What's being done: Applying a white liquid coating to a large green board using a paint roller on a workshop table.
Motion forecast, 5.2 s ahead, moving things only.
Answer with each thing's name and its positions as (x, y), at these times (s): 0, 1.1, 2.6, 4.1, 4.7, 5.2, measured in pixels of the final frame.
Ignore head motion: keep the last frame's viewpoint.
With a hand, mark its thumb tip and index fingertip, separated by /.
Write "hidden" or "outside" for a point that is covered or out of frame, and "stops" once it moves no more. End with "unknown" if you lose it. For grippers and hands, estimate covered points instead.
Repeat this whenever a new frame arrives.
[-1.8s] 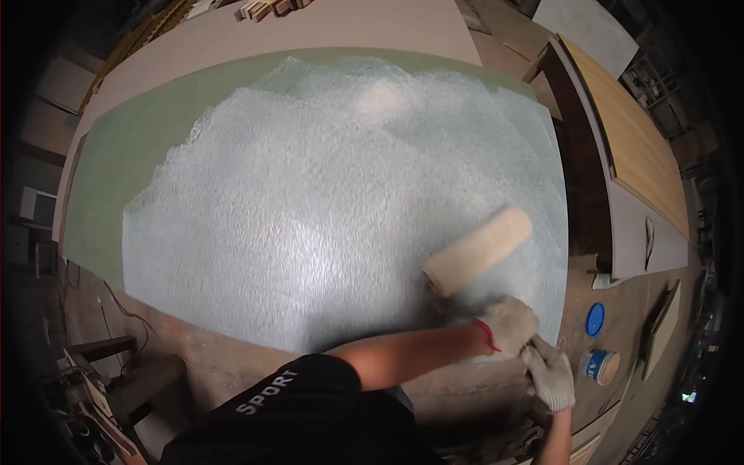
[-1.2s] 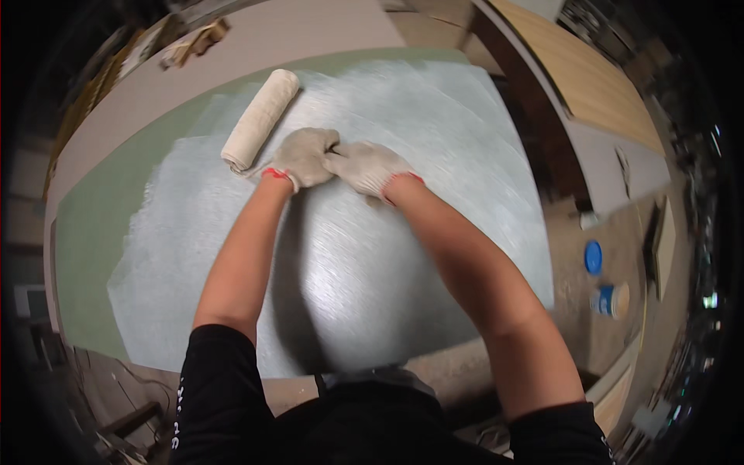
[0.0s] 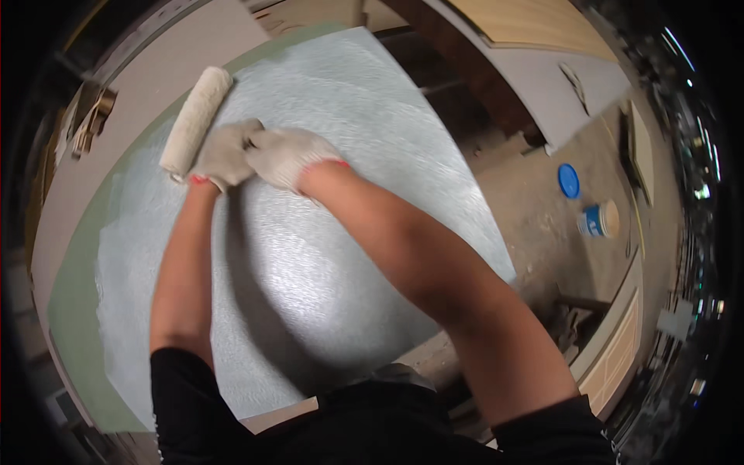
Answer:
paint roller with white sleeve and black handle: (195, 122) (338, 37) (478, 212) (375, 69) (165, 150) (294, 79)
left hand: (271, 156)/(265, 144) (378, 103)/(381, 97) (467, 400)/(474, 391) (495, 344)/(475, 326) (507, 352)/(486, 341) (510, 343)/(491, 333)
right hand: (264, 154)/(267, 149) (384, 94)/(378, 100) (516, 329)/(519, 286) (473, 69)/(441, 58) (243, 127)/(213, 134) (401, 55)/(363, 53)

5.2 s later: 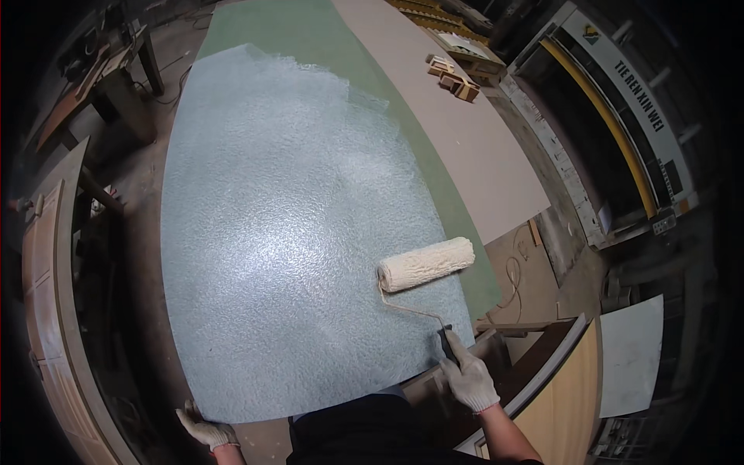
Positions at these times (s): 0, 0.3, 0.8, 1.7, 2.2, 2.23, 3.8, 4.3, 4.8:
paint roller with white sleeve and black handle: (427, 264) (379, 146) (399, 170) (380, 132) (447, 299) (444, 281) (412, 331) (369, 288) (337, 233)
left hand: (176, 410)/(188, 398) (174, 419)/(185, 405) (174, 411)/(187, 399) (179, 405)/(184, 398) (181, 402)/(189, 392) (180, 402)/(187, 393) (198, 397)/(210, 385) (202, 399)/(218, 389) (202, 394)/(225, 390)
right hand: (442, 355)/(449, 323) (396, 212)/(400, 190) (421, 250)/(424, 222) (401, 202)/(399, 176) (462, 388)/(469, 355) (459, 369)/(466, 335) (416, 425)/(430, 386) (395, 385)/(400, 341) (352, 329)/(361, 277)

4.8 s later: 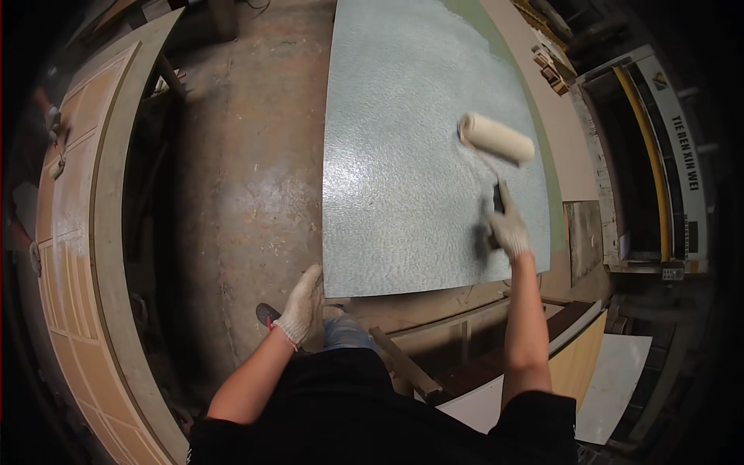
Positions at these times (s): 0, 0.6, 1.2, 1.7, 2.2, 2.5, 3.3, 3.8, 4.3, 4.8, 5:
paint roller with white sleeve and black handle: (498, 138) (394, 258) (359, 15) (386, 131) (367, 19) outside (396, 34) outside (409, 18) outside (444, 7)
left hand: (309, 267)/(330, 268) (187, 334)/(198, 336) (191, 223)/(191, 224) (177, 211)/(176, 218) (195, 154)/(194, 163) (207, 90)/(206, 101) (236, 71)/(231, 79) outside (377, 40)/(380, 40) (435, 13)/(438, 12) (422, 34)/(421, 32)
right hand: (490, 216)/(500, 179) (402, 377)/(412, 339) (363, 68)/(366, 47) (376, 243)/(387, 202) (365, 68)/(376, 56) outside (370, 50)/(387, 48) outside (364, 26)/(385, 36) outside/(442, 3) (417, 13)/(428, 24)

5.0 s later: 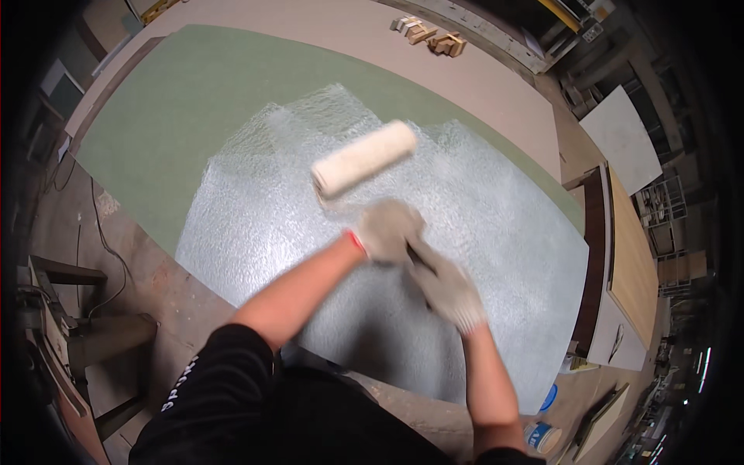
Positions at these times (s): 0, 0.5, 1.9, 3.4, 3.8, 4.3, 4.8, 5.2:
paint roller with white sleeve and black handle: (364, 158) (403, 171) (447, 137) (466, 281) (344, 94) (440, 283) (324, 133) (360, 202)
left hand: (412, 249)/(399, 239) (427, 257)/(425, 247) (457, 221)/(459, 210) (496, 357)/(497, 350) (358, 162)/(362, 149) (475, 363)/(471, 360) (350, 210)/(356, 203) (396, 282)/(403, 272)
right hand: (411, 266)/(412, 240) (439, 273)/(442, 247) (464, 226)/(473, 207) (501, 383)/(510, 351) (360, 164)/(362, 155) (476, 392)/(483, 358) (361, 221)/(363, 198) (406, 305)/(407, 280)

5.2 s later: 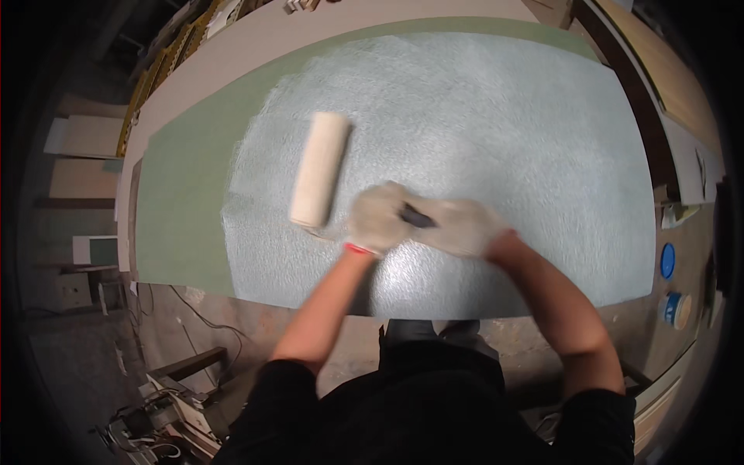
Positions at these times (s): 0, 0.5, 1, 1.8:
paint roller with white sleeve and black handle: (320, 170) (568, 288) (585, 277) (653, 232)
left hand: (404, 215)/(406, 202) (582, 331)/(588, 315) (590, 327)/(590, 320) (660, 278)/(659, 265)
right hand: (416, 233)/(412, 208) (605, 368)/(613, 346) (656, 336)/(655, 324) (679, 283)/(664, 274)

